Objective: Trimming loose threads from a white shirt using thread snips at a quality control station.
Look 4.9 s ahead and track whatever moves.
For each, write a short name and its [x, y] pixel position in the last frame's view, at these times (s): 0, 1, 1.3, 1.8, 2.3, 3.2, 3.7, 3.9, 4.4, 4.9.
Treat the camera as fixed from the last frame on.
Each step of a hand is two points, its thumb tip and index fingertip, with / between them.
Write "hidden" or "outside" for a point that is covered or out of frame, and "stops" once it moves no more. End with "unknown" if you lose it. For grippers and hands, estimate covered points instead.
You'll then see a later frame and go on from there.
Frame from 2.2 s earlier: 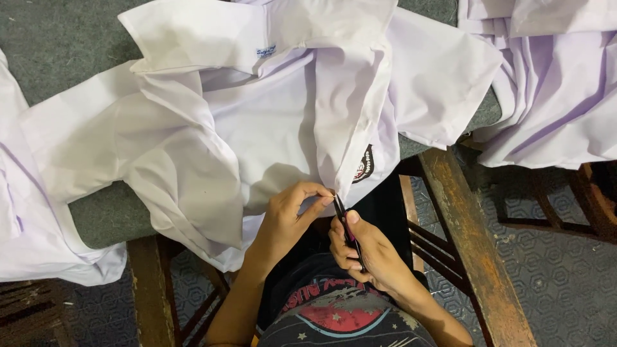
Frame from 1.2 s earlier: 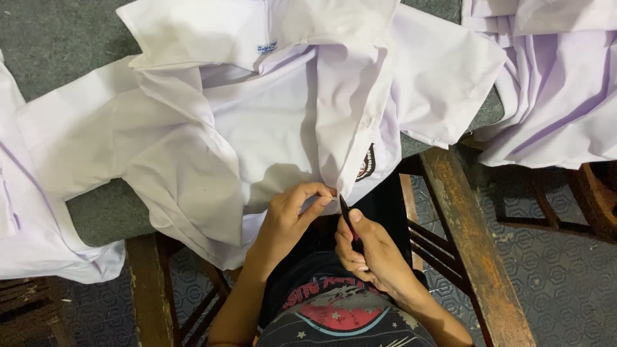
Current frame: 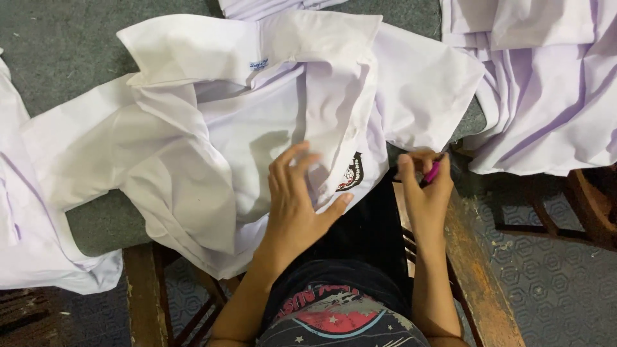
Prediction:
white short-sleeved shirt with crest badge: [262, 133] [262, 132] [249, 131] [225, 140] [226, 143] [238, 138] [241, 132] [243, 132] [247, 130] [251, 125]
black and pink thread snips: [433, 171] [431, 141] [450, 176] [411, 178] [414, 181] [416, 222] [426, 238] [442, 225] [403, 252] [383, 239]
left hand: [348, 194]/[320, 162] [233, 142]/[250, 117] [233, 114]/[255, 77] [239, 64]/[242, 9] [310, 70]/outside [364, 109]/[350, 108] [346, 188]/[333, 198] [343, 196]/[337, 199] [341, 202]/[345, 199] [343, 208]/[350, 205]
right hand: [406, 159]/[419, 169] [381, 128]/[415, 148] [408, 148]/[424, 164] [356, 178]/[393, 192] [367, 188]/[401, 196] [363, 213]/[397, 223] [387, 209]/[414, 231] [402, 186]/[430, 218] [396, 267]/[393, 236] [367, 247]/[375, 218]

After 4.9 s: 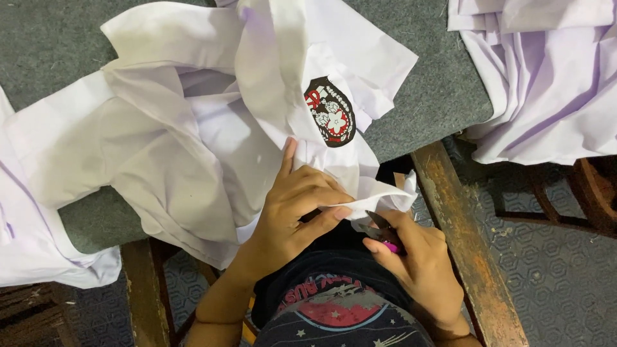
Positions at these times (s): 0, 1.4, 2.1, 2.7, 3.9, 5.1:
black and pink thread snips: [386, 236] [378, 227] [375, 225] [375, 224] [374, 230] [407, 228]
left hand: [345, 208]/[351, 205] [343, 207]/[349, 207] [342, 205]/[348, 210] [343, 203]/[350, 210] [349, 215]/[348, 218] [350, 213]/[344, 218]
right hand: [369, 244]/[378, 214] [357, 232]/[378, 210] [355, 228]/[376, 210] [358, 225]/[380, 209] [364, 243]/[370, 222] [379, 240]/[388, 217]

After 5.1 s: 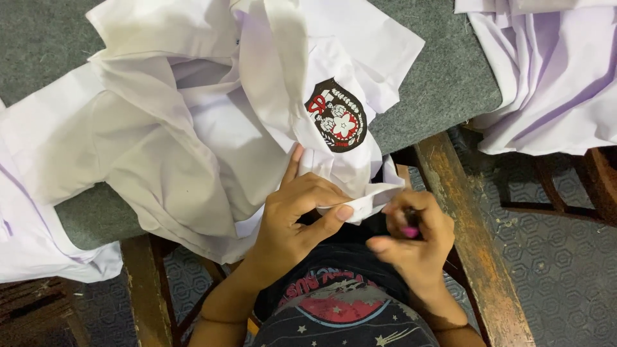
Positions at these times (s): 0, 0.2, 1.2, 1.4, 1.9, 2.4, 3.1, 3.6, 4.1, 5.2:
white short-sleeved shirt with crest badge: [244, 114] [246, 114] [243, 113] [242, 112] [243, 112] [242, 112] [242, 111] [242, 114] [247, 111] [218, 130]
black and pink thread snips: [410, 224] [408, 215] [400, 222] [409, 218] [377, 216] [376, 225] [377, 223] [458, 172] [379, 192] [398, 212]
left hand: [350, 210]/[344, 215] [351, 210]/[357, 209] [348, 204]/[348, 198] [345, 194]/[343, 203] [345, 201]/[341, 203] [334, 195]/[344, 207] [343, 195]/[345, 205] [320, 178]/[332, 192] [282, 133]/[293, 153] [310, 220]/[312, 222]
right hand: [380, 237]/[390, 212] [359, 218]/[378, 195] [360, 206]/[359, 204] [370, 203]/[365, 201] [380, 230]/[371, 201] [371, 236]/[369, 213] [369, 227]/[368, 214] [498, 174]/[430, 160] [344, 207]/[338, 174] [355, 216]/[352, 223]

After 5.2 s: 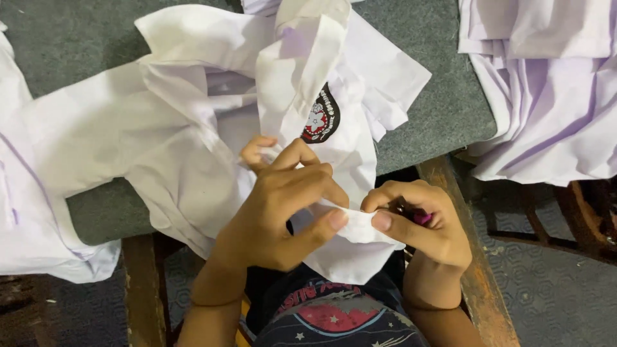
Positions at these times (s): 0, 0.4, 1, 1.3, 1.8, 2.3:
black and pink thread snips: [415, 214] [420, 202] [435, 197] [447, 315] [408, 270] [408, 268]
left hand: [344, 210]/[342, 215] [348, 228]/[359, 222] [355, 232]/[360, 222] [359, 227]/[362, 218] [361, 226]/[365, 216] [362, 228]/[367, 221]
right hand: [376, 215]/[371, 223] [381, 213]/[377, 217] [398, 205]/[393, 195] [476, 302]/[427, 318] [421, 246]/[397, 290] [420, 243]/[399, 291]

